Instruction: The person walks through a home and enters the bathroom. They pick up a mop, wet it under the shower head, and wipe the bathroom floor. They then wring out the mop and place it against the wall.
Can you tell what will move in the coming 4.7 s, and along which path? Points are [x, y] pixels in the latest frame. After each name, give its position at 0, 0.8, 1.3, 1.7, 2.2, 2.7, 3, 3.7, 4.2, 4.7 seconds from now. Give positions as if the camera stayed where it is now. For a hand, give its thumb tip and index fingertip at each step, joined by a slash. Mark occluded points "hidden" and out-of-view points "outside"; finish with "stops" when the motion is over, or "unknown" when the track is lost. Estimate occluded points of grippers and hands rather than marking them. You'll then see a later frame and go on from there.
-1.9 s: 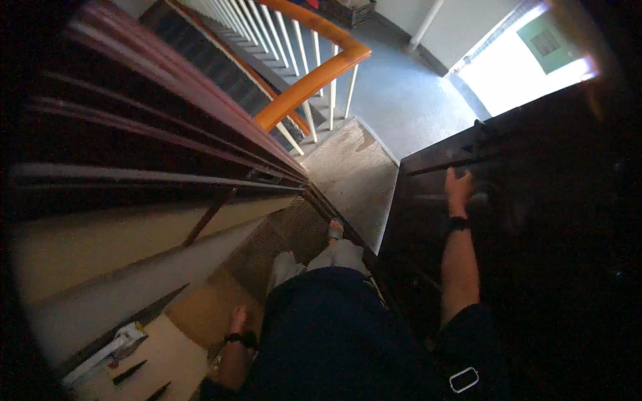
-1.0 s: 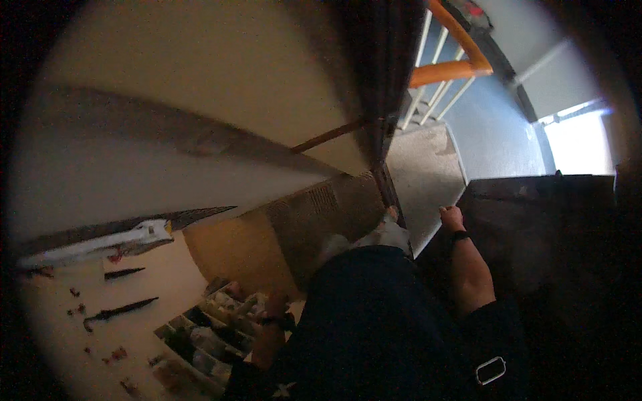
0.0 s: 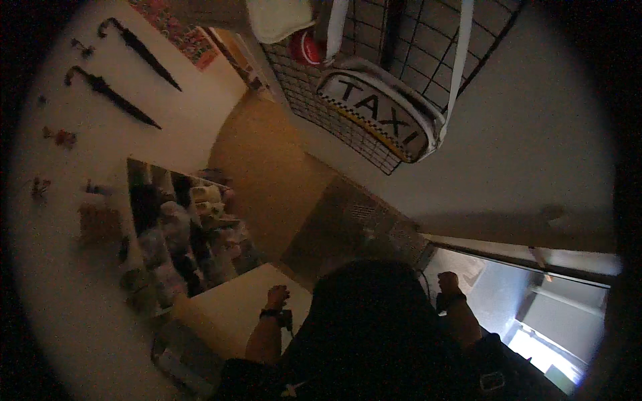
left hand: [285, 285]/[287, 288] [243, 227]/[245, 232] [228, 221]/[231, 225] [226, 206]/[228, 209] [206, 144]/[206, 145] [206, 81]/[207, 85] [214, 71]/[214, 74] [249, 34]/[248, 38] [256, 14]/[258, 15] [256, 1]/[259, 2]
right hand: [437, 281]/[438, 282] [377, 230]/[378, 232] [275, 162]/[281, 162] [252, 125]/[257, 126] [280, 94]/[286, 96] [269, 125]/[273, 130] [281, 107]/[284, 111] [314, 1]/[316, 3] outside outside

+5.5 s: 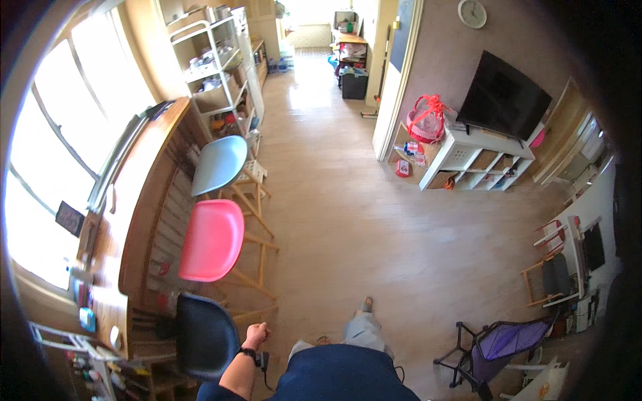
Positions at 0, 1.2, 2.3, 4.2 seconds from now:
left hand: [265, 325]/[269, 332] [274, 159]/[276, 161] [291, 90]/[291, 92] [392, 48]/[392, 52]
right hand: [415, 384]/[414, 385] [409, 190]/[411, 192] [369, 101]/[370, 102] [304, 78]/[303, 79]

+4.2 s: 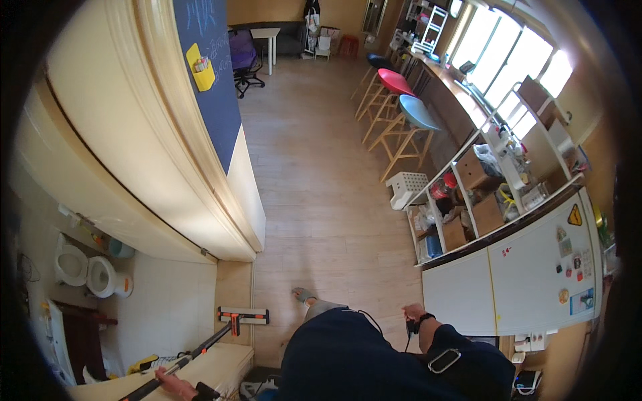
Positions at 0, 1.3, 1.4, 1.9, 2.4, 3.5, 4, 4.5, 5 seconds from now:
flat mop with gray pad and orange trim: [201, 349] [279, 296] [279, 296] [226, 296] [167, 302] [113, 335] [106, 359] [111, 397] outside
left hand: [156, 371]/[160, 369] [280, 287]/[287, 286] [279, 291]/[286, 287] [214, 291]/[220, 293] [151, 290]/[155, 290] [91, 324]/[92, 323] [83, 349]/[83, 347] [92, 391]/[90, 388] outside
right hand: [405, 315]/[405, 318] [328, 262]/[328, 263] [330, 270]/[325, 269] [274, 288]/[259, 284] [186, 248]/[174, 248] [78, 271]/[81, 274] [61, 294]/[63, 295] [65, 362]/[68, 363] unknown

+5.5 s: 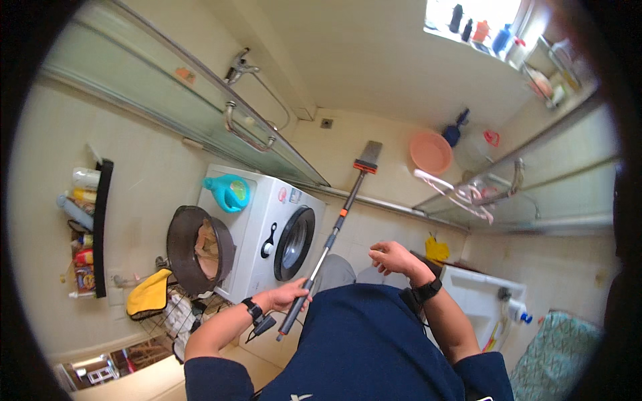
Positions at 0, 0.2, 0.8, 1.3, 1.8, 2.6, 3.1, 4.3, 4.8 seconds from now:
flat mop with gray pad and orange trim: [343, 214] [343, 218] [336, 209] [345, 202] [352, 211] [352, 211] [354, 219] [345, 225] [353, 237]
black handheld shower head: [239, 60] [239, 60] [239, 60] [239, 60] [239, 60] [225, 54] [239, 44] [387, 169] [378, 169]
left hand: [308, 289]/[311, 280] [312, 294]/[313, 289] [318, 273]/[323, 274] [305, 282]/[307, 287] [312, 285]/[313, 291] [313, 281]/[312, 287] [319, 294]/[317, 300] [318, 296]/[313, 303] [330, 306]/[325, 316]
right hand: [371, 253]/[371, 254] [371, 236]/[369, 238] [343, 161]/[345, 165] [283, 90]/[286, 91] [233, 86]/[238, 85] [225, 74]/[230, 75] [240, 61]/[243, 65] [379, 186]/[380, 189] [373, 188]/[375, 190]

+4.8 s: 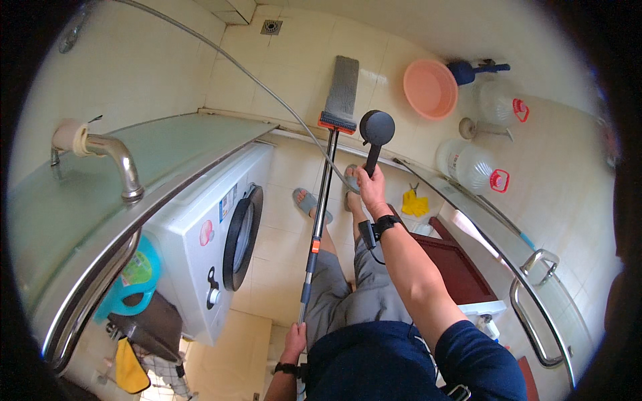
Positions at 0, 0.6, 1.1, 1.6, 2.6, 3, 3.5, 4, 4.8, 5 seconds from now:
black handheld shower head: [374, 144] [379, 143] [378, 140] [369, 132] [376, 128] [374, 127] [365, 123] [373, 122] [375, 116] [375, 114]
right hand: [359, 169]/[361, 171] [361, 164]/[363, 166] [358, 160]/[360, 163] [350, 154]/[353, 158] [354, 147]/[357, 150] [354, 145]/[355, 149] [346, 142]/[348, 146] [351, 138]/[352, 143] [350, 131]/[351, 134] [351, 128]/[351, 132]

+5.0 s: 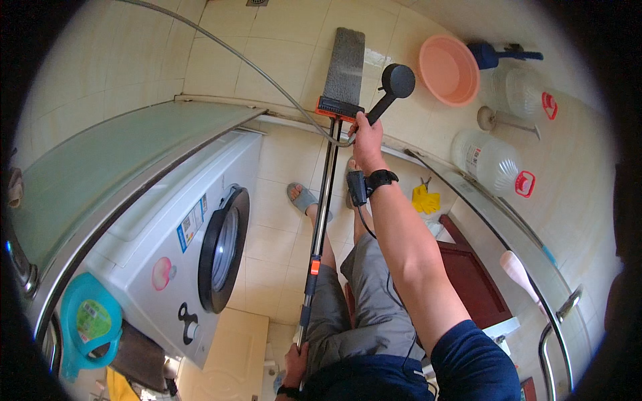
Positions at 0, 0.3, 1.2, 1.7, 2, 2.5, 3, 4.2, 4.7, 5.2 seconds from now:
black handheld shower head: [390, 96] [396, 95] [391, 86] [397, 81] [405, 83] [406, 80] [402, 70] [415, 61] [416, 60] [408, 56]
right hand: [358, 112]/[358, 118] [365, 109]/[365, 115] [358, 102]/[359, 108] [366, 96]/[367, 102] [371, 96]/[371, 102] [375, 92]/[375, 98] [367, 85]/[368, 91] [381, 72]/[383, 77] stops

